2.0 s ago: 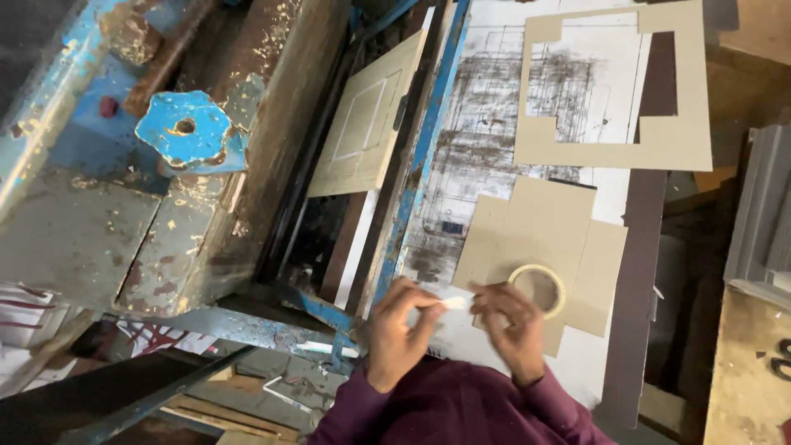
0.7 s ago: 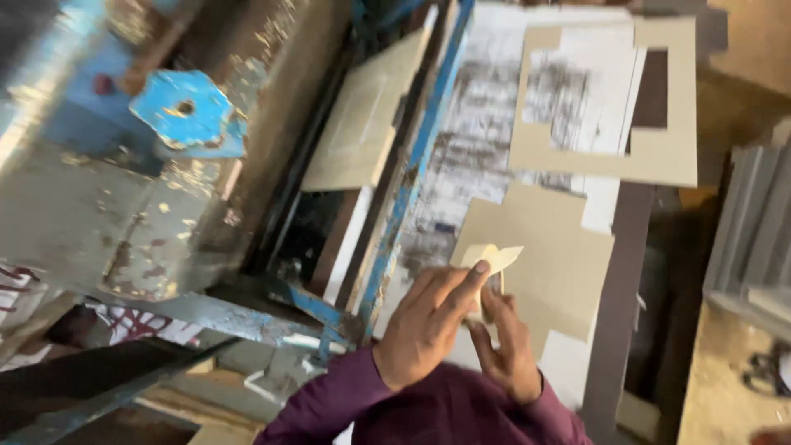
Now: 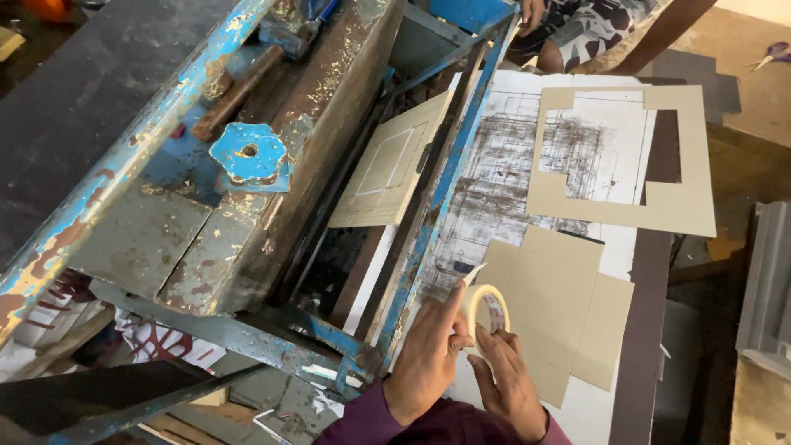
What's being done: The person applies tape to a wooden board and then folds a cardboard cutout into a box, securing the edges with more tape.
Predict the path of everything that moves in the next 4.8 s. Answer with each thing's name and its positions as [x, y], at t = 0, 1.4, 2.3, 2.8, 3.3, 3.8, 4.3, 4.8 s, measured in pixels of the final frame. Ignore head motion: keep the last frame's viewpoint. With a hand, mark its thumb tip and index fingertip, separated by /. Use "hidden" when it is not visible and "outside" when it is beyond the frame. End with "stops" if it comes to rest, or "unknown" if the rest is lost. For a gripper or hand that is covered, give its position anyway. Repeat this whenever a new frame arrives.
masking tape roll: [488, 316] [495, 319] [498, 326] [596, 331] [569, 341] stops
short pointed piece of masking tape: [473, 273] [451, 249] [492, 285] [255, 250] [439, 238] [441, 260] [387, 225] [473, 267]
long strip of masking tape: hidden hidden hidden [368, 273] [487, 293] [476, 313] [468, 293] [480, 326]
left hand: [466, 337]/[462, 280] [477, 327]/[446, 265] [471, 317]/[470, 281] [327, 279]/[260, 260] [438, 302]/[427, 248] [441, 319]/[429, 266] [441, 292]/[384, 240] [478, 340]/[454, 272]
right hand: [471, 360]/[480, 328] [486, 355]/[490, 324] [514, 355]/[498, 333] [581, 340]/[579, 340] [509, 352]/[532, 294] [499, 318]/[504, 299] [504, 309]/[501, 302] [488, 326]/[487, 308]

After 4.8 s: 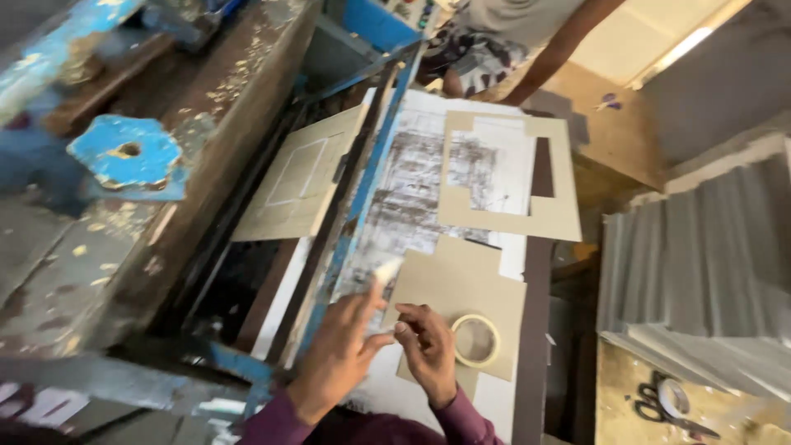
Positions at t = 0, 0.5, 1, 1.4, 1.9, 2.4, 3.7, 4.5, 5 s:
short pointed piece of masking tape: [387, 271] [388, 271] [376, 254] [383, 255] [395, 279] [393, 281] [338, 243] [305, 253] [247, 250]
long strip of masking tape: [393, 329] [389, 331] [392, 322] [385, 328] [386, 331] [386, 337] [373, 317] [357, 310] [348, 309]
left hand: [391, 343]/[370, 276] [386, 332]/[375, 275] [381, 321]/[366, 265] [381, 331]/[372, 264] [383, 331]/[379, 279] [385, 335]/[378, 282] [375, 317]/[326, 252] [340, 311]/[294, 261] [341, 317]/[252, 261]
right hand: [399, 329]/[398, 312] [398, 328]/[396, 318] [399, 325]/[423, 284] [388, 328]/[390, 321] [392, 332]/[409, 297] [390, 337]/[393, 333] [413, 370]/[384, 316] [366, 318]/[368, 311] [402, 316]/[379, 296]

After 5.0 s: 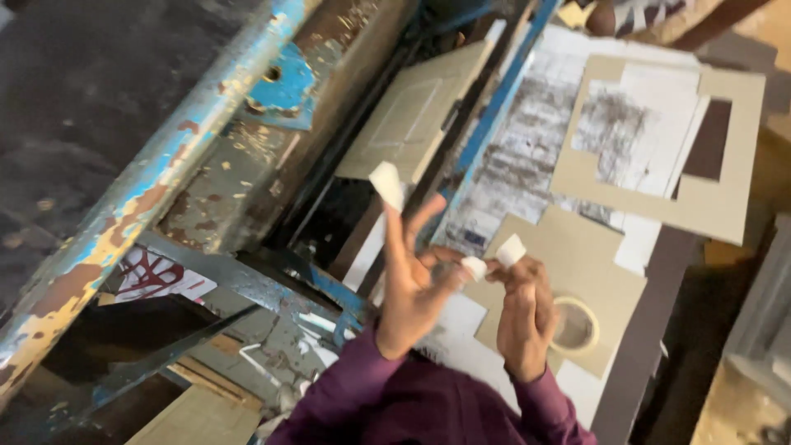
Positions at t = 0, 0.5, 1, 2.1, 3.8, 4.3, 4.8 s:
short pointed piece of masking tape: [387, 184] [435, 183] [460, 192] [473, 205] hidden hidden hidden
long strip of masking tape: [475, 267] [487, 272] [488, 275] [492, 281] hidden hidden hidden
left hand: [465, 273]/[389, 196] [479, 277]/[425, 198] [487, 282]/[442, 206] [490, 280]/[462, 211] unknown
right hand: [530, 290]/[504, 261] [502, 302]/[490, 270] [483, 298]/[489, 282] [480, 308]/[494, 286] outside outside outside

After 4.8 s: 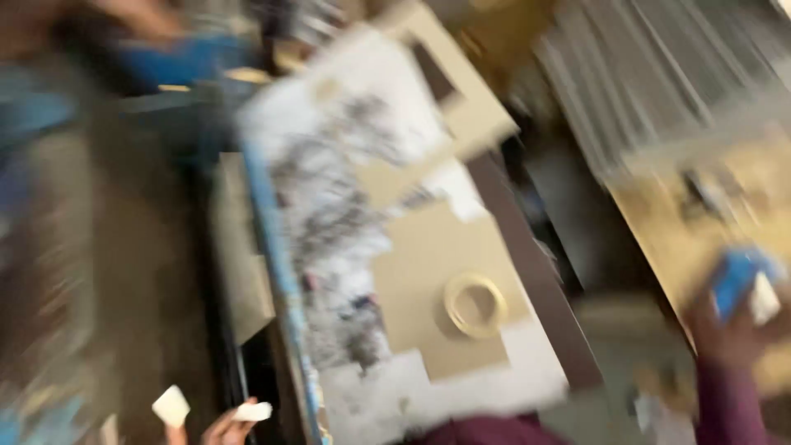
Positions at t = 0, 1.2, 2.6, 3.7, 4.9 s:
short pointed piece of masking tape: hidden [262, 419] [289, 406] [195, 362] [191, 330]
long strip of masking tape: hidden [321, 377] [366, 419] [228, 380] hidden
right hand: [683, 285]/[731, 261] outside/[408, 421] [400, 415]/[375, 369] [248, 379]/[237, 364] [260, 259]/[266, 239]

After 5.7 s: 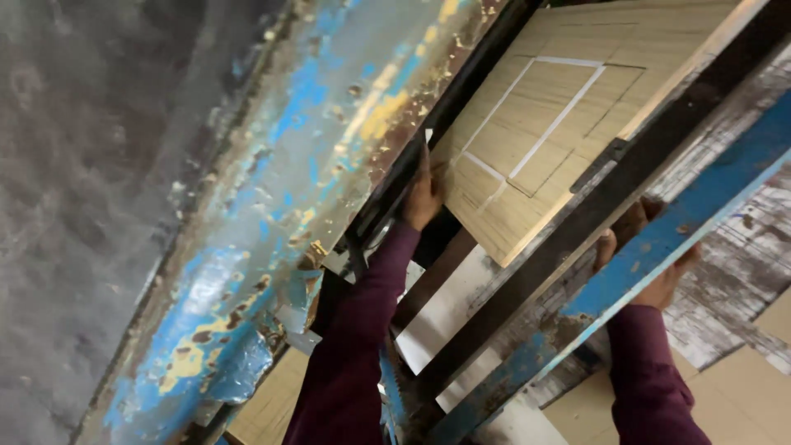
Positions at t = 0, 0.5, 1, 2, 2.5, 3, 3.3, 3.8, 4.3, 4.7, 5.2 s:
short pointed piece of masking tape: [428, 136] [445, 143] [411, 183] outside outside outside outside outside outside outside outside
left hand: [440, 179]/[420, 143] [458, 187]/[440, 152] [428, 213]/[422, 185] outside outside outside outside outside outside outside [752, 429]/outside
right hand: [601, 234]/[635, 201] [591, 236]/[627, 201] [596, 248]/[638, 221] outside outside outside outside outside outside outside outside

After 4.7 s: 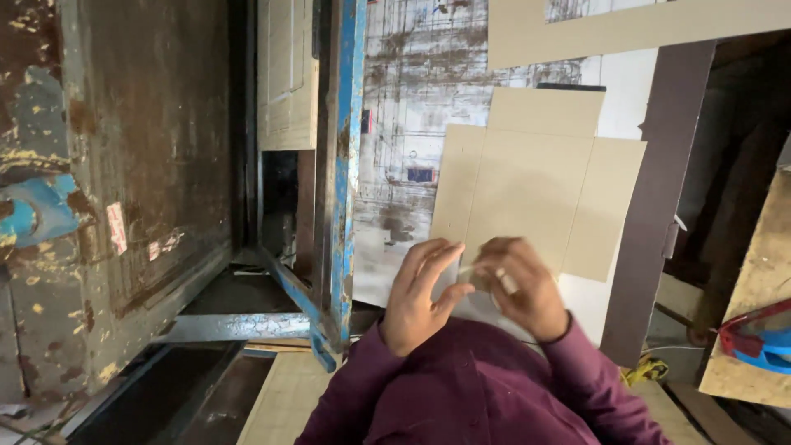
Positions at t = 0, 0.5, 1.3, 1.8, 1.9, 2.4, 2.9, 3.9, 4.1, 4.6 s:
short pointed piece of masking tape: [468, 269] [528, 152] [571, 127] [657, 120] [653, 123] [647, 111] [649, 112] [428, 332] [402, 374] [401, 374]
cross-shaped cardboard cutout: [534, 198] [534, 198] [534, 198] [503, 187] [500, 191] [505, 182] [505, 178] [477, 282] stops
thin black strip: [571, 87] [571, 87] [542, 88] [525, 94] [525, 97] [528, 94] hidden hidden hidden hidden
left hand: [465, 283]/[453, 242] [517, 94]/[528, 58] [539, 62]/[541, 49] [544, 73]/[541, 76] [543, 73]/[548, 72] [538, 67]/[541, 64] [461, 18]/[463, 2] [407, 384]/[390, 355] [400, 400]/[387, 389] [387, 389]/[381, 396]
right hand: [488, 269]/[486, 260] [531, 179]/[539, 152] [561, 157]/[590, 118] [596, 159]/[668, 125] [593, 160]/[665, 126] [596, 153]/[658, 116] [594, 152]/[656, 117] [443, 330]/[439, 326] [418, 362]/[413, 357] [416, 363]/[411, 359]

